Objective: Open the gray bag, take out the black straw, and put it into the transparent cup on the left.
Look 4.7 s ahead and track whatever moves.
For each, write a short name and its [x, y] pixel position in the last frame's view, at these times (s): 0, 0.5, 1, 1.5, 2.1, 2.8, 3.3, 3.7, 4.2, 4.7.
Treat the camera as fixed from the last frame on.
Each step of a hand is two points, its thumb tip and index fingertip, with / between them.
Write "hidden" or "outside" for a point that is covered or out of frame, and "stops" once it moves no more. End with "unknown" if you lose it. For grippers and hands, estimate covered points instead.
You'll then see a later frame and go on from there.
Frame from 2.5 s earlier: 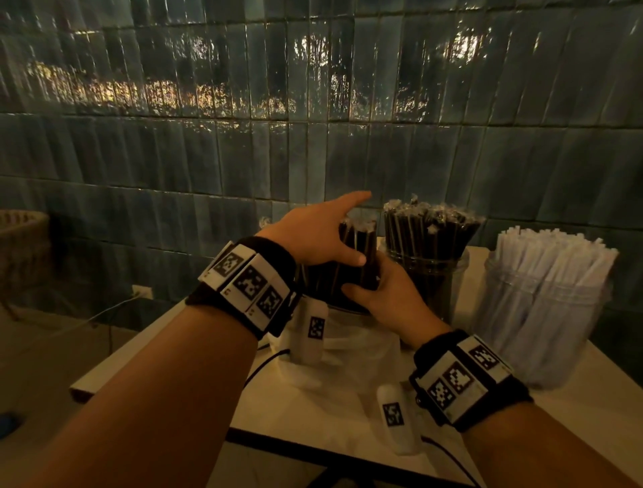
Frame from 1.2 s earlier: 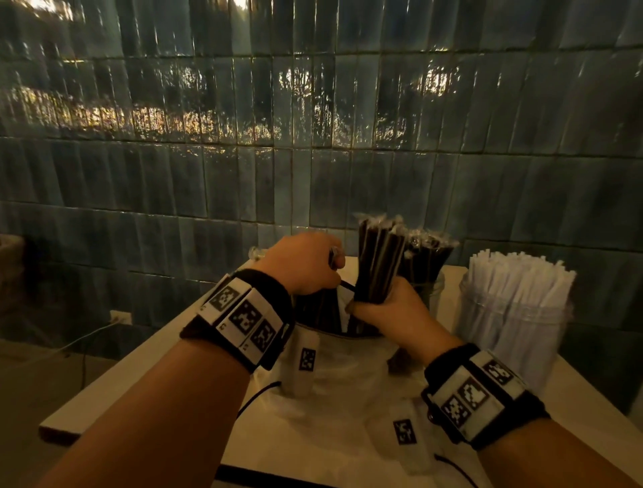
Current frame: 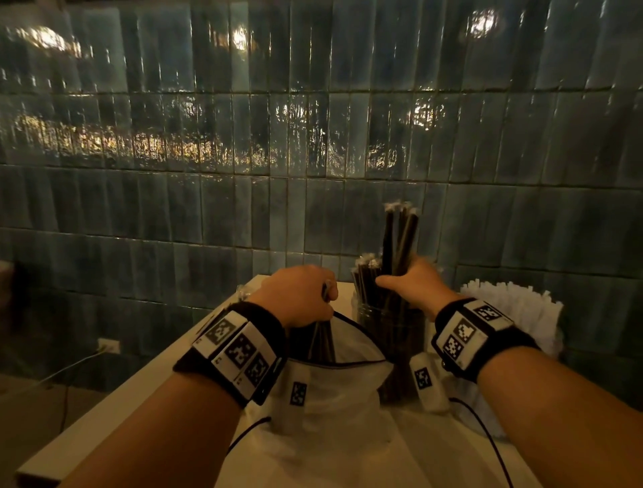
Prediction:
first bunch of black straws: [396, 262] [375, 260] [385, 280] hidden hidden hidden hidden hidden hidden hidden
second bunch of black straws: hidden hidden hidden hidden hidden hidden hidden hidden [329, 316] [339, 308]
large bundle of wrapped black straws: [313, 340] [315, 340] [313, 342] [312, 340] [313, 341] [313, 340] [312, 340] [306, 339] stops
left hand: [333, 308]/[337, 297] [334, 310]/[337, 297] [332, 309]/[336, 297] [331, 308]/[335, 297] [333, 308]/[337, 297] [333, 309]/[338, 296] [333, 309]/[338, 296] [333, 307]/[333, 295] [338, 314]/[339, 269] [339, 314]/[337, 282]
right hand: [372, 278]/[382, 258] [362, 236]/[397, 180] [369, 244]/[371, 223] [372, 267]/[367, 227] [356, 268]/[355, 261] [369, 269]/[366, 266] [359, 267]/[351, 249] [312, 343]/[324, 301] [305, 345]/[315, 304] [324, 334]/[322, 313]

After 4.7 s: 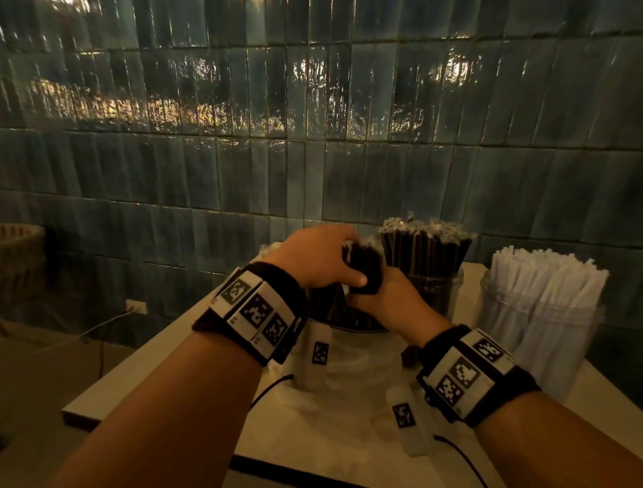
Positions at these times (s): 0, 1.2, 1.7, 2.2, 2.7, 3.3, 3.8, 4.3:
second bunch of black straws: [364, 272] [416, 191] [416, 202] [426, 200] [410, 231] [388, 234] [384, 249] hidden
left hand: [365, 276]/[362, 244] [365, 272]/[354, 250] [366, 272]/[355, 257] stops
right hand: [347, 297]/[346, 276] [388, 186]/[392, 192] [390, 208]/[393, 199] [401, 206]/[407, 202] [387, 233]/[393, 227] [383, 198]/[389, 150] [367, 226]/[376, 184] [394, 223]/[386, 219]

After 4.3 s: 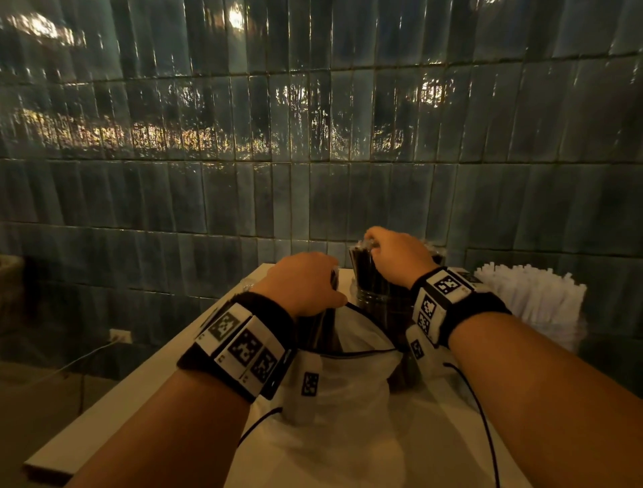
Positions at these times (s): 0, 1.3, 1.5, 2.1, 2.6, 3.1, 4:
gray zipper bag: [340, 397] [340, 396] [338, 390] [325, 399] [333, 398] [336, 401] [340, 386]
third bunch of black straws: hidden hidden hidden [332, 299] [356, 294] [354, 302] [387, 246]
large bundle of wrapped black straws: [318, 331] [317, 330] [313, 328] [304, 327] [311, 329] [314, 329] [320, 319]
left hand: [347, 294]/[334, 283] [345, 297]/[331, 286] [343, 297]/[328, 288] [350, 312]/[334, 268] [341, 299]/[333, 282] [343, 285]/[332, 282] [344, 288]/[337, 281]
right hand: [376, 245]/[368, 240] [346, 277]/[332, 252] [324, 317]/[325, 273] [302, 334]/[309, 290] [334, 308]/[332, 290] [332, 334]/[331, 315] [360, 261]/[360, 253]

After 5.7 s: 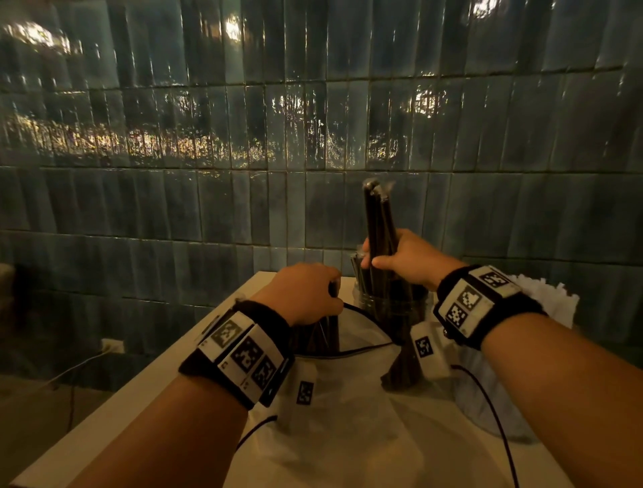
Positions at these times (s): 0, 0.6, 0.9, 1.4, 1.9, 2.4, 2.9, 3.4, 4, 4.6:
gray zipper bag: [337, 397] [340, 393] [337, 391] [338, 393] [341, 402] [343, 399] [318, 427] [300, 380] [268, 354] [286, 366]
third bunch of black straws: [382, 247] [376, 253] [367, 255] hidden hidden hidden hidden hidden hidden hidden
large bundle of wrapped black straws: [318, 336] [318, 335] [317, 335] [318, 335] [320, 338] [321, 342] [318, 384] [337, 310] [309, 361] [291, 395]
left hand: [344, 300]/[337, 293] [345, 300]/[338, 294] [345, 299]/[337, 293] [345, 299]/[336, 295] [347, 309]/[343, 294] [345, 312]/[343, 295] [355, 337]/[351, 326] [340, 310]/[336, 301] [327, 391]/[331, 382] [319, 473]/[325, 422]
right hand: [367, 260]/[360, 250] [364, 235]/[399, 183] [351, 234]/[350, 189] [368, 258]/[363, 252] [372, 264]/[371, 267] [345, 325]/[342, 282] [333, 377]/[319, 364] [326, 297]/[316, 297] [334, 387]/[313, 343] [334, 400]/[327, 382]

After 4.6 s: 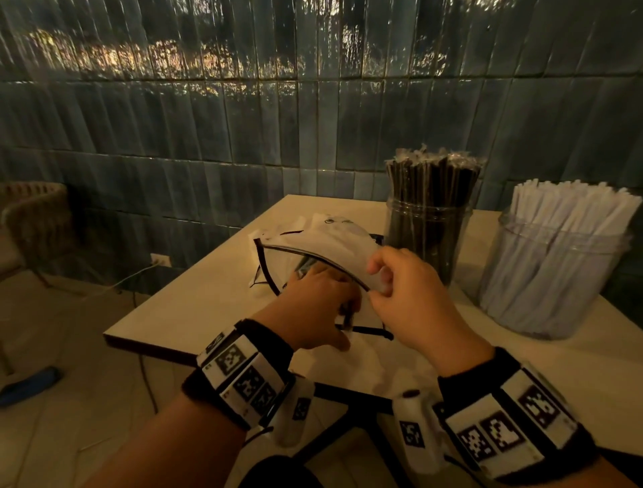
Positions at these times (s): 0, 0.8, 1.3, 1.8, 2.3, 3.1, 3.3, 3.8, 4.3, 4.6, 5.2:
gray zipper bag: [327, 252] [313, 244] [309, 245] [302, 244] [279, 250] [312, 222] stops
fourth bunch of black straws: hidden hidden [320, 300] [324, 281] [357, 225] [403, 200] [415, 176] [451, 135] [464, 98] [455, 119] [440, 160]
large bundle of wrapped black straws: [327, 287] [318, 301] [323, 320] [323, 314] [337, 318] [362, 301] hidden hidden hidden hidden hidden
left hand: [352, 347]/[358, 310] [289, 298]/[305, 264] [288, 301]/[300, 267] [303, 299]/[311, 268] [377, 288]/[358, 200] [424, 231]/[424, 221] [428, 198]/[439, 191] [455, 219]/[429, 177] [420, 261]/[425, 208] [419, 258]/[426, 203] [429, 245]/[430, 212]
right hand: [369, 289]/[364, 271] [342, 301]/[308, 277] [328, 306]/[298, 299] [319, 285]/[298, 280] [338, 235]/[325, 216] [406, 140]/[407, 92] [394, 162]/[422, 107] [429, 120]/[438, 102] [443, 90]/[446, 63] [438, 105]/[441, 80] [429, 168]/[435, 152]

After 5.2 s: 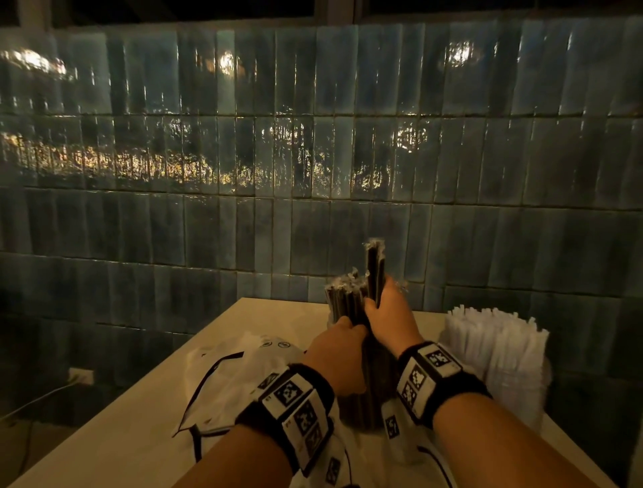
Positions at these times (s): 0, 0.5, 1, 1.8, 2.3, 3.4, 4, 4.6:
gray zipper bag: [236, 382] [236, 382] [236, 382] [236, 382] [236, 382] [236, 382] [236, 382] [226, 439]
fourth bunch of black straws: [375, 287] [362, 290] [358, 301] [360, 319] hidden hidden hidden hidden
large bundle of wrapped black straws: [295, 466] [295, 466] [295, 466] [295, 466] [295, 466] [295, 466] [295, 466] outside
left hand: [371, 376]/[370, 338] [368, 345]/[364, 343] [360, 362]/[356, 354] [362, 358]/[364, 352] [361, 368]/[365, 349] [360, 377]/[364, 348] [324, 375]/[323, 353] outside/[245, 447]
right hand: [366, 294]/[370, 279] [359, 304]/[362, 293] [357, 320]/[364, 301] [348, 283]/[347, 283] [329, 278]/[350, 264] [338, 293]/[351, 273] [318, 364]/[305, 357] outside/[237, 479]

